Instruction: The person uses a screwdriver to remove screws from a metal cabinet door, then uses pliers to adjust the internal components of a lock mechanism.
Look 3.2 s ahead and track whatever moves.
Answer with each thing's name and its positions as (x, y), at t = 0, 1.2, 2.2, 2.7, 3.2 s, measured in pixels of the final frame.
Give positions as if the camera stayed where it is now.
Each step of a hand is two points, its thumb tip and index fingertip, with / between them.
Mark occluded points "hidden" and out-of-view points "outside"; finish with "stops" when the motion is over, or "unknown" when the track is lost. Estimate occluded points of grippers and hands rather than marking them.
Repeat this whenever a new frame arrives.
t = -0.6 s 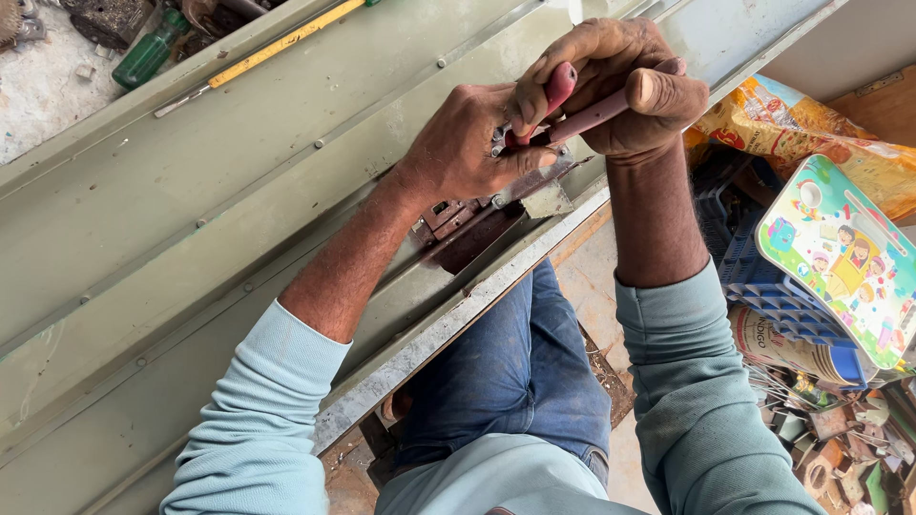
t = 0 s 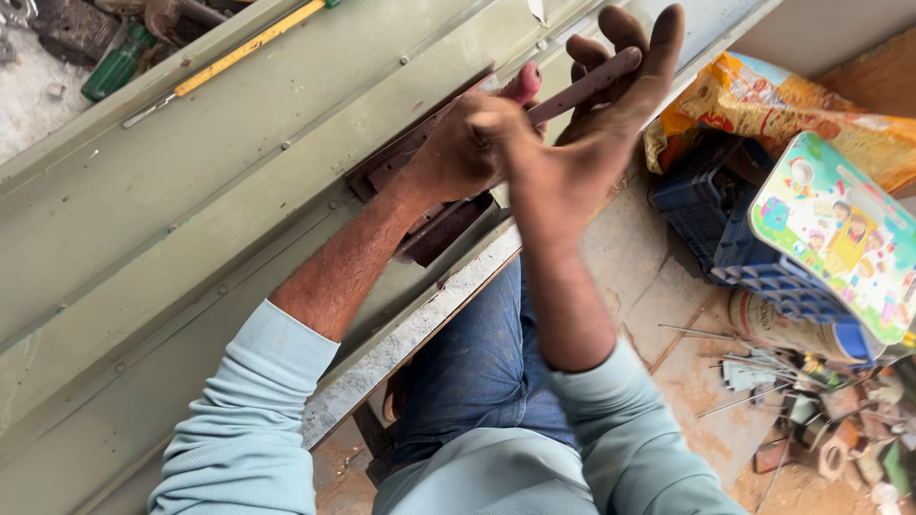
red-handled pliers: (537, 103) (513, 87) (529, 73) (536, 117) hidden
pale green metal cabinet door: (322, 200) (322, 200) (278, 197) (306, 229) (332, 226)
left hand: (526, 139)/(528, 116) (507, 168)/(480, 82) (403, 290)/(408, 268) (365, 340)/(375, 314) (296, 358)/(313, 333)
right hand: (482, 92)/(656, 19) (517, 90)/(522, 26) (516, 74)/outside (525, 112)/(559, 3) unknown

